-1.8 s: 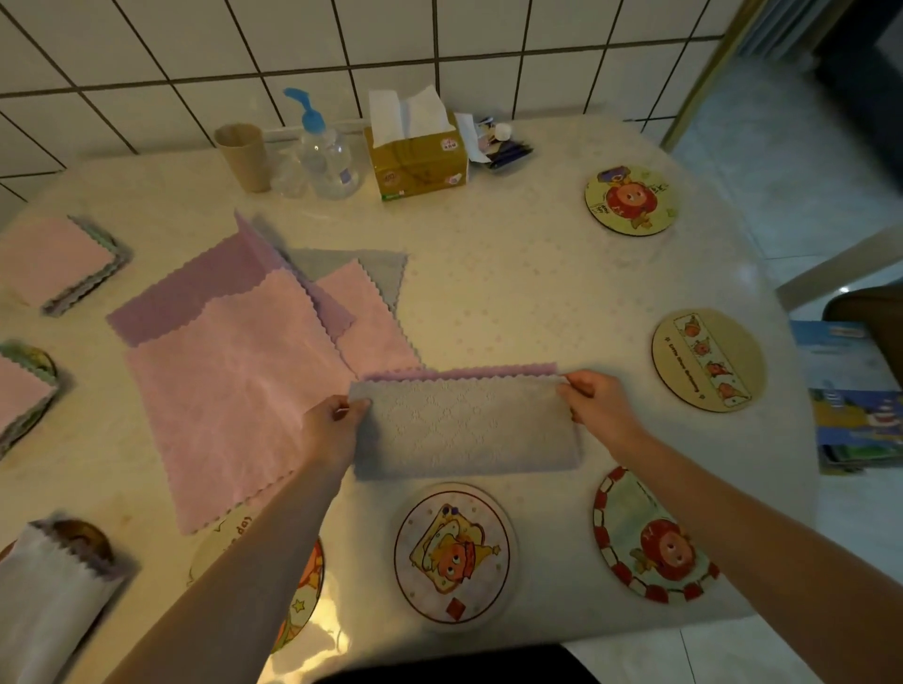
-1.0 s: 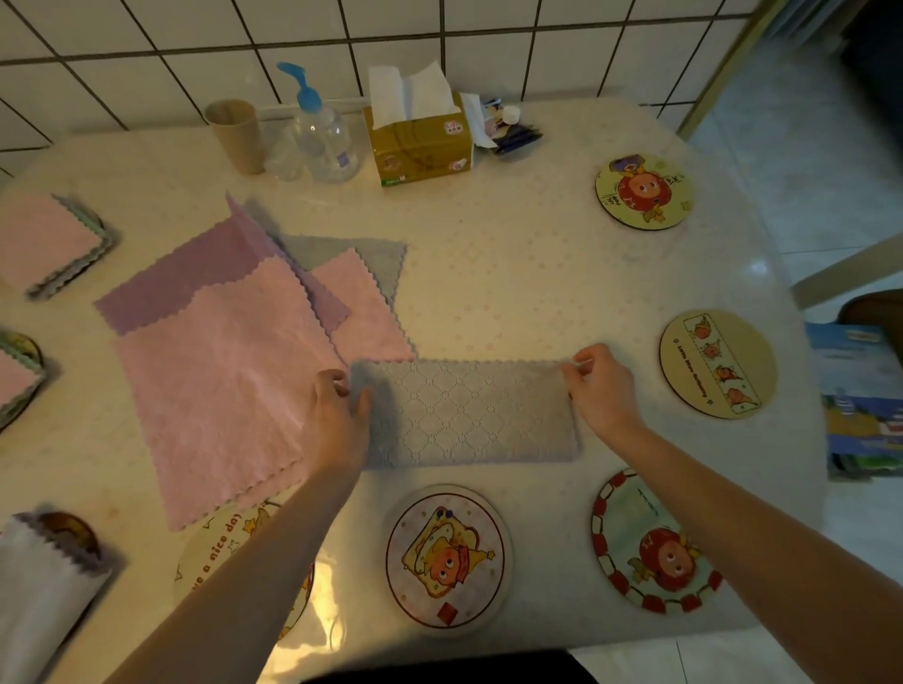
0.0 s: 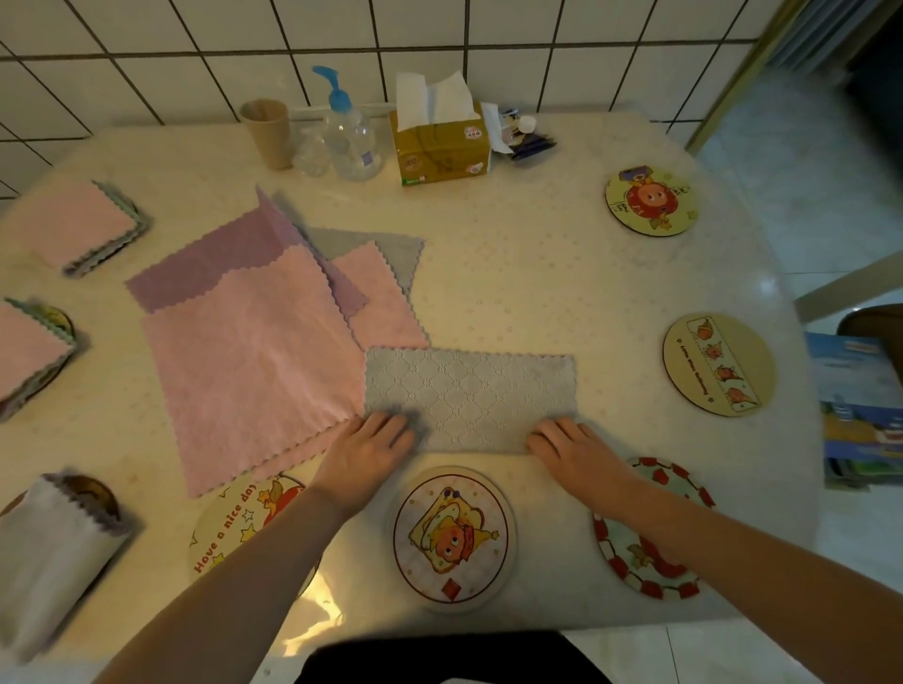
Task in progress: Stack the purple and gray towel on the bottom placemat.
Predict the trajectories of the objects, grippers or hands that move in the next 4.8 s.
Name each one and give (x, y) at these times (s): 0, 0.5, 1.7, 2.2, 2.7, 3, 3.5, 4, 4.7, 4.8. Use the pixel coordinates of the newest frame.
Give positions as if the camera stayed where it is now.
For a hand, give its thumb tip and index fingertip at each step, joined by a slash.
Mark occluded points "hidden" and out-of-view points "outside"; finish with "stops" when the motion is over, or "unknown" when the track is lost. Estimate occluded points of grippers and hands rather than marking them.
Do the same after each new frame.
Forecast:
purple and gray towel: (471, 401) (466, 405) (435, 503) (410, 476) (401, 462) (402, 456) (403, 458) (298, 501) (252, 558) (246, 564)
left hand: (367, 470)/(399, 439) (369, 427)/(383, 428) (425, 586)/(432, 540) (371, 504)/(384, 526) (375, 499)/(371, 534) (368, 493)/(371, 510) (388, 521)/(368, 518) (299, 583)/(275, 590) (207, 615)/(181, 602) (193, 575)/(188, 551)
right hand: (573, 475)/(543, 448) (562, 495)/(537, 454) (522, 501)/(455, 499) (473, 517)/(438, 460) (418, 422)/(420, 418) (413, 411)/(422, 411) (392, 417)/(399, 390) (283, 437)/(281, 417) (262, 467)/(268, 452) (302, 446)/(300, 435)

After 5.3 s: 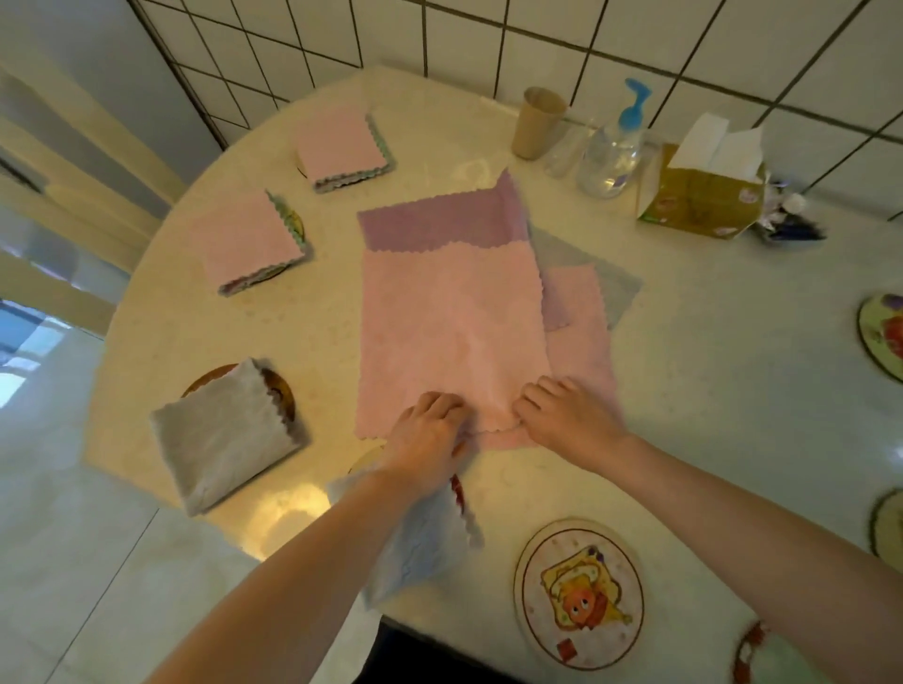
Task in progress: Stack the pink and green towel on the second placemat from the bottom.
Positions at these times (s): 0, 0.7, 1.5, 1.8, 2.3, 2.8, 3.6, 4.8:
pink and green towel: (453, 338) (517, 240) (701, 583) (713, 570) (699, 513) (695, 506) (708, 511) (671, 613)
left hand: (475, 437)/(468, 414) (433, 271)/(451, 242) (579, 654)/(601, 623) (586, 589)/(622, 591) (649, 444)/(640, 449) (640, 441)/(620, 427) (594, 548)/(636, 526) outside/(675, 668)
right hand: (542, 430)/(533, 420) (644, 201)/(638, 207) outside outside (849, 551)/(837, 537) (850, 532)/(845, 528) (840, 675)/(789, 604) outside

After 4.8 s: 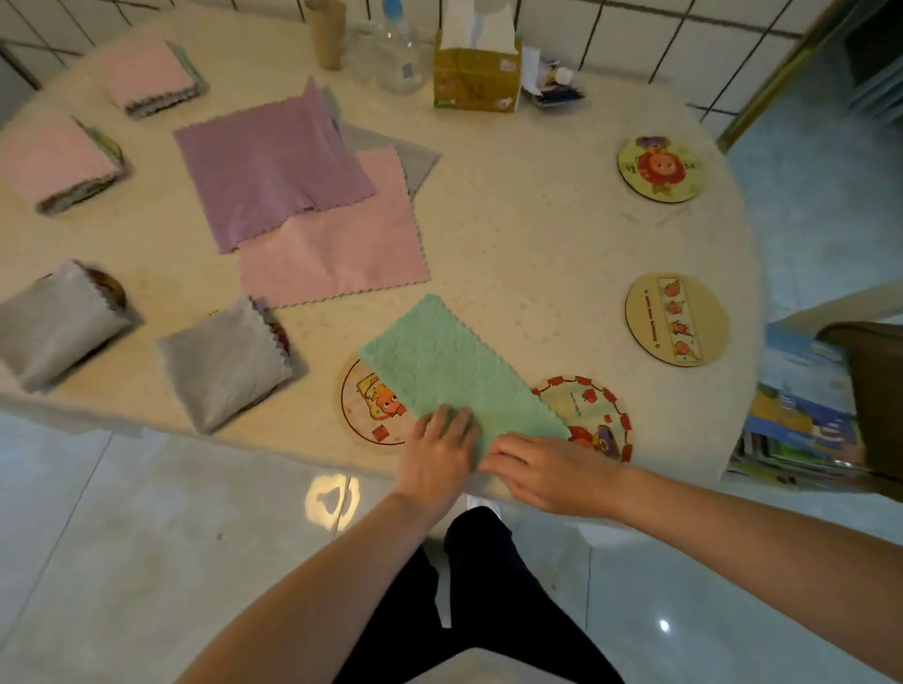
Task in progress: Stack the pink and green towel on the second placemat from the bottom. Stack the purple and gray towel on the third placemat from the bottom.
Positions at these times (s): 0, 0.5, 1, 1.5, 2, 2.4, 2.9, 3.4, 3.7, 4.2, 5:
pink and green towel: (459, 386) (460, 382) (439, 364) (430, 353) (432, 357) (411, 374) (402, 401) (394, 394) stops
purple and gray towel: (271, 162) (271, 162) (271, 162) (271, 162) (271, 162) (271, 162) (271, 162) (271, 162) (271, 162) (264, 157) (488, 169)
left hand: (463, 459)/(469, 430) (473, 456)/(473, 423) (407, 369)/(419, 387) (411, 385)/(397, 398) (419, 397)/(408, 398) (397, 419)/(377, 423) (385, 448)/(367, 456) (284, 321)/(279, 307) (251, 257)/(254, 239) (246, 229)/(238, 223) (371, 201)/(386, 178)
right hand: (513, 482)/(484, 465) (539, 380)/(488, 388) (463, 337)/(475, 342) (444, 312)/(452, 304) (428, 318)/(442, 305) (402, 321)/(404, 313) (398, 347)/(401, 337) (377, 234)/(372, 232) (369, 197)/(356, 189) (331, 137)/(333, 137) (595, 174)/(587, 147)

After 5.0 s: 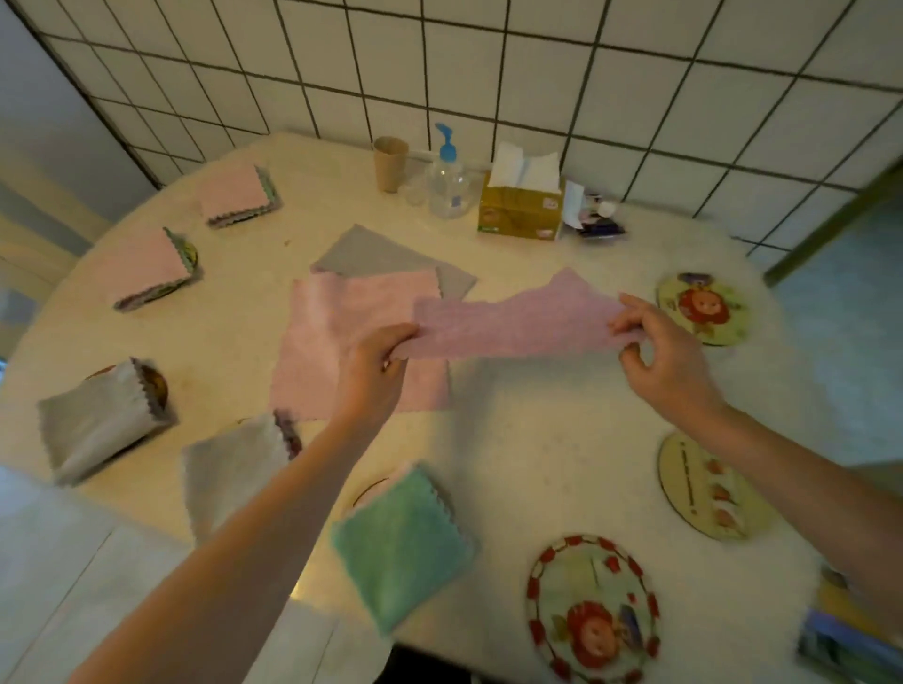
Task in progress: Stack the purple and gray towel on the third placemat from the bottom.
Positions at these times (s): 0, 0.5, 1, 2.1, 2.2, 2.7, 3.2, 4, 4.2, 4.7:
purple and gray towel: (519, 320) (568, 481) (566, 437) (558, 424) (559, 425) (555, 427) (569, 440) (576, 524) (578, 520) (539, 482)
left hand: (399, 352)/(416, 330) (478, 567)/(487, 542) (476, 427)/(483, 441) (491, 442)/(468, 411) (523, 478)/(535, 435) (474, 508)/(505, 461) (461, 455)/(475, 454) (596, 604)/(582, 561) (615, 615)/(581, 570) (515, 497)/(529, 510)
right hand: (628, 345)/(621, 317) (694, 567)/(670, 554) (676, 413)/(665, 410) (653, 438)/(634, 407) (652, 490)/(615, 447) (677, 504)/(633, 464) (688, 509)/(636, 479) (672, 539)/(607, 525) (682, 519)/(612, 531) (576, 461)/(596, 467)

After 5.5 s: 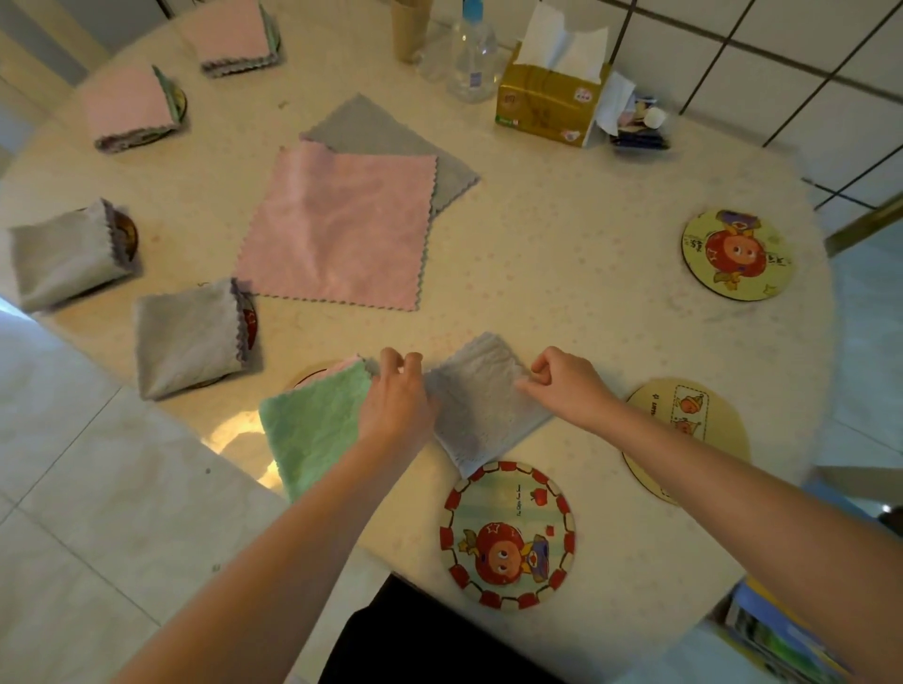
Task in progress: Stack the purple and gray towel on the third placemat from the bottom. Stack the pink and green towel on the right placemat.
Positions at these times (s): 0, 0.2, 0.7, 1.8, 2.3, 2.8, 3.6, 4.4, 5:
purple and gray towel: (484, 402) (483, 403) (484, 394) (511, 523) stops
pink and green towel: (340, 226) (340, 226) (340, 226) (340, 226) (340, 226) (334, 226) (366, 133) (548, 385) (551, 347)
left hand: (424, 385)/(412, 352) (427, 387)/(418, 368) (439, 383)/(435, 382) (433, 479)/(438, 440) (324, 354)/(340, 344) (279, 303)/(290, 294) (249, 142)/(272, 123) (435, 435)/(458, 419) (467, 295)/(467, 310)
right hand: (517, 380)/(535, 375) (512, 396)/(534, 393) (515, 395)/(531, 399) (588, 534)/(593, 530) (454, 344)/(440, 340) (411, 314)/(396, 301) (455, 99)/(438, 83) (653, 483)/(640, 473) (667, 332)/(666, 328)

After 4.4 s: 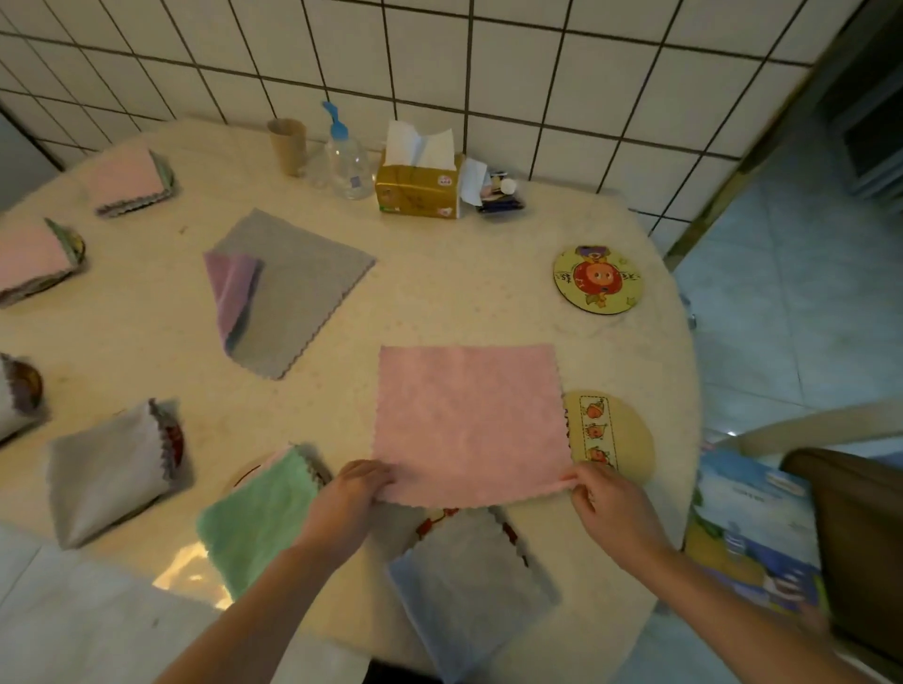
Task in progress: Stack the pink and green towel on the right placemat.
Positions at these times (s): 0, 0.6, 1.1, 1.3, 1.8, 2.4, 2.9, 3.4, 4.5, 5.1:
pink and green towel: (470, 424) (468, 388) (470, 389) (470, 389) (472, 379) (472, 382) (454, 393) (434, 419) (404, 397) (406, 396)
left hand: (377, 499)/(396, 478) (382, 362)/(385, 375) (387, 352)/(390, 362) (387, 351)/(389, 361) (417, 422)/(430, 393) (396, 438)/(419, 421) (357, 390)/(374, 378) (459, 495)/(455, 470) (373, 413)/(385, 408) (367, 405)/(352, 369)
right hand: (575, 487)/(563, 481) (555, 353)/(553, 350) (553, 348)/(554, 352) (553, 346)/(554, 350) (534, 424)/(518, 394) (598, 466)/(548, 426) (523, 465)/(491, 456) (506, 438)/(477, 424) (436, 358)/(446, 366) (421, 382)/(446, 366)

